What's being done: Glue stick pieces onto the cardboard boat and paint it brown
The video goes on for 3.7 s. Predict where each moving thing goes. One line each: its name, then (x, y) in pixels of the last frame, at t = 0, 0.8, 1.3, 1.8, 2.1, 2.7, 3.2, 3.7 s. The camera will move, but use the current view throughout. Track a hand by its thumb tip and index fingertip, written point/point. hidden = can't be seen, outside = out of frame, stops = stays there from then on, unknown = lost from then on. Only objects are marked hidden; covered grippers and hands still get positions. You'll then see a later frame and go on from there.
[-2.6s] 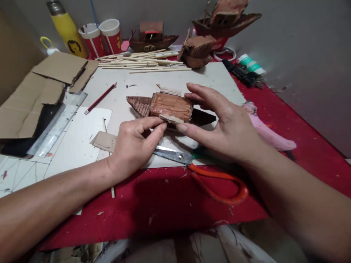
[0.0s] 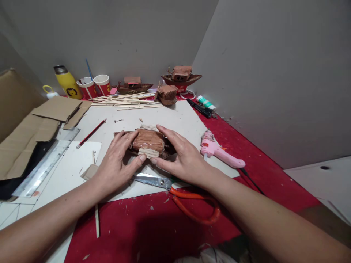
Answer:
left hand: (144, 156)/(138, 133) (143, 155)/(138, 132) (142, 155)/(139, 133) (143, 154)/(139, 133) (142, 155)/(139, 132) (143, 151)/(140, 132) stops

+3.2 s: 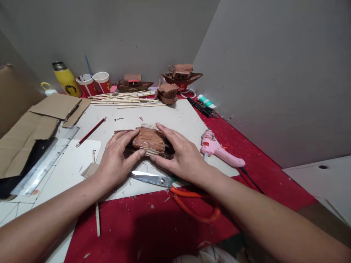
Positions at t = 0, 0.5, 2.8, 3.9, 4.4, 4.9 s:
brown cardboard boat with side awnings: (149, 140) (148, 141) (123, 157) (133, 170) (132, 169) (130, 167)
small corrugated cardboard awning piece: (149, 126) (148, 126) (149, 144) (163, 165) (162, 168) (154, 162)
left hand: (143, 150)/(141, 131) (141, 149)/(137, 128) (108, 134)/(127, 145) (124, 139)/(142, 143) unknown
right hand: (153, 155)/(153, 124) (152, 157)/(153, 123) (168, 218)/(175, 139) (162, 157)/(167, 166) (160, 163)/(164, 170) (166, 143)/(169, 155)

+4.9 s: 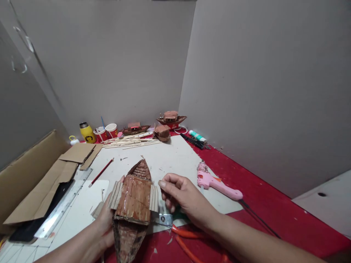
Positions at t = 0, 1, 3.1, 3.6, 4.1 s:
brown cardboard boat with side awnings: (134, 204) (135, 202) (135, 196) stops
small corrugated cardboard awning piece: (155, 198) (154, 197) (152, 189) (151, 189) (150, 187)
left hand: (128, 185)/(141, 191) (131, 185)/(142, 186) (128, 180)/(136, 179) (127, 179)/(135, 177) (126, 176)/(139, 179)
right hand: (156, 180)/(163, 191) (152, 209)/(145, 183) unknown

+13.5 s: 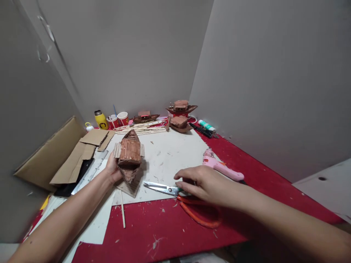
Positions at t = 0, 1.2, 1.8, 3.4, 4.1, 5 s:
brown cardboard boat with side awnings: (130, 153) (141, 160) (134, 139) (134, 157) (136, 159) (130, 156)
small corrugated cardboard awning piece: (143, 150) (136, 142) hidden (153, 149) (156, 150) (157, 146)
right hand: (177, 183)/(175, 184) (161, 171)/(146, 140) (140, 165)/(140, 139) (150, 149)/(161, 154) (152, 153)/(164, 156) (154, 144)/(166, 153)

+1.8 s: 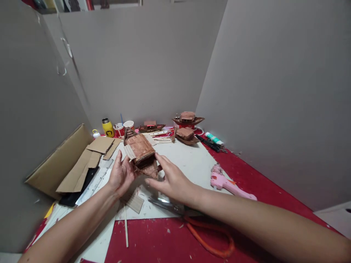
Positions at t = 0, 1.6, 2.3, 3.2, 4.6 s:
brown cardboard boat with side awnings: (141, 152) (141, 170) (142, 173) (137, 169) (140, 173)
left hand: (124, 151)/(139, 147) (135, 159)/(147, 164) (138, 163)/(145, 166) (133, 163)/(141, 163) (135, 166)/(148, 171)
right hand: (146, 180)/(147, 152) (158, 166)/(169, 170) (161, 171)/(172, 173) (164, 163)/(175, 172) (159, 165)/(173, 171)

